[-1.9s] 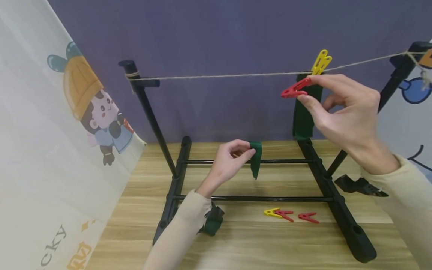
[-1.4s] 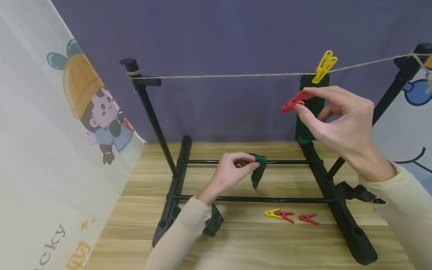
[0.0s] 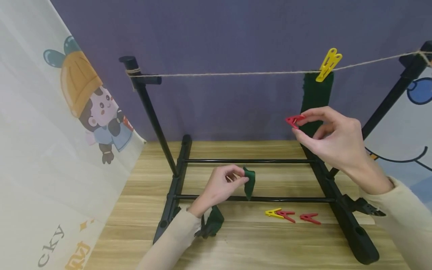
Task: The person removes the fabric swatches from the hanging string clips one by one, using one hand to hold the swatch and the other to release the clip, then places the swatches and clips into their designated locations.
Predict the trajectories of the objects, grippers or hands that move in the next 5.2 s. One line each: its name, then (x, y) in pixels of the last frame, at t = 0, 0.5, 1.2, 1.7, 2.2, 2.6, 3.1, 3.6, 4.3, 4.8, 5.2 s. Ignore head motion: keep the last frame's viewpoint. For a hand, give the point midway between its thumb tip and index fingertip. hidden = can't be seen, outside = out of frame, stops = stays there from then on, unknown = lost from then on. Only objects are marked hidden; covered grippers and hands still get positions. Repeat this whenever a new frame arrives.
red clothespin: (294, 121) (293, 131) (288, 140) (286, 148) (281, 154) (275, 162) (267, 175) (266, 186) (265, 196) (264, 205) (265, 208)
small green fabric swatch: (250, 182) (245, 185) (243, 187) (241, 191) (235, 189) (233, 194) (232, 201) (236, 206) (231, 210) (229, 215) (231, 216)
left hand: (249, 180) (245, 182) (242, 185) (240, 189) (234, 186) (234, 189) (234, 191) (238, 198) (235, 199) (233, 205) (234, 207)
right hand: (303, 126) (301, 137) (298, 146) (297, 154) (293, 161) (286, 168) (277, 179) (275, 190) (272, 200) (272, 207) (270, 209)

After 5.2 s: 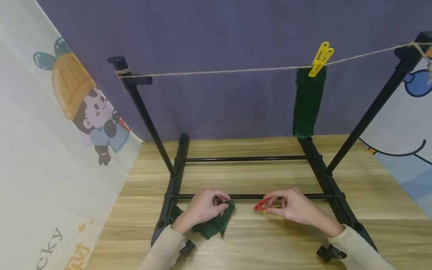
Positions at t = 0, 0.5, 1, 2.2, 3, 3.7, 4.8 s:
red clothespin: (261, 205) (263, 209) (258, 227) stops
left hand: (231, 206) (231, 203) (232, 201) (242, 192) (246, 186) (253, 177) (271, 158)
right hand: (267, 207) (269, 211) (274, 200) (288, 167) (300, 148) (316, 127) (339, 93)

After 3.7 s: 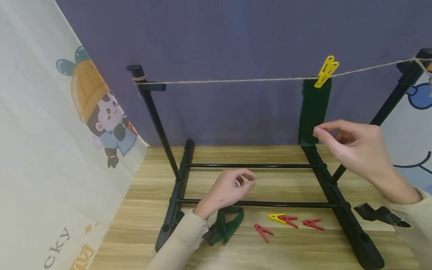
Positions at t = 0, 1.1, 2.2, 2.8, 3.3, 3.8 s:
left hand: (259, 182) (277, 164) (287, 148) (291, 142) (296, 134) (301, 122)
right hand: (321, 135) (343, 102) (345, 80) (343, 64) (338, 54) (335, 58)

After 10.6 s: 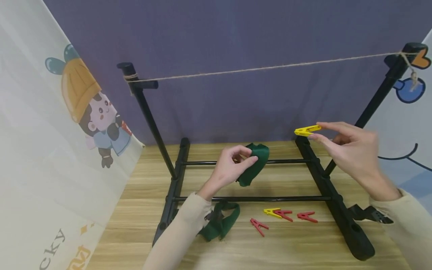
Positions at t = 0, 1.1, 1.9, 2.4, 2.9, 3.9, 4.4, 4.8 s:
yellow clothespin: (307, 130) (303, 143) (300, 153) (296, 157) (294, 160) (291, 165) (289, 173) (291, 179)
long green fabric swatch: (257, 161) (249, 175) (244, 181) (238, 185) (241, 192) (249, 219) (246, 222) (245, 223)
left hand: (258, 158) (249, 172) (244, 185) (240, 184) (243, 189) (251, 213) (250, 214) (248, 214)
right hand: (320, 131) (314, 145) (309, 155) (306, 159) (304, 162) (300, 167) (298, 173) (298, 180)

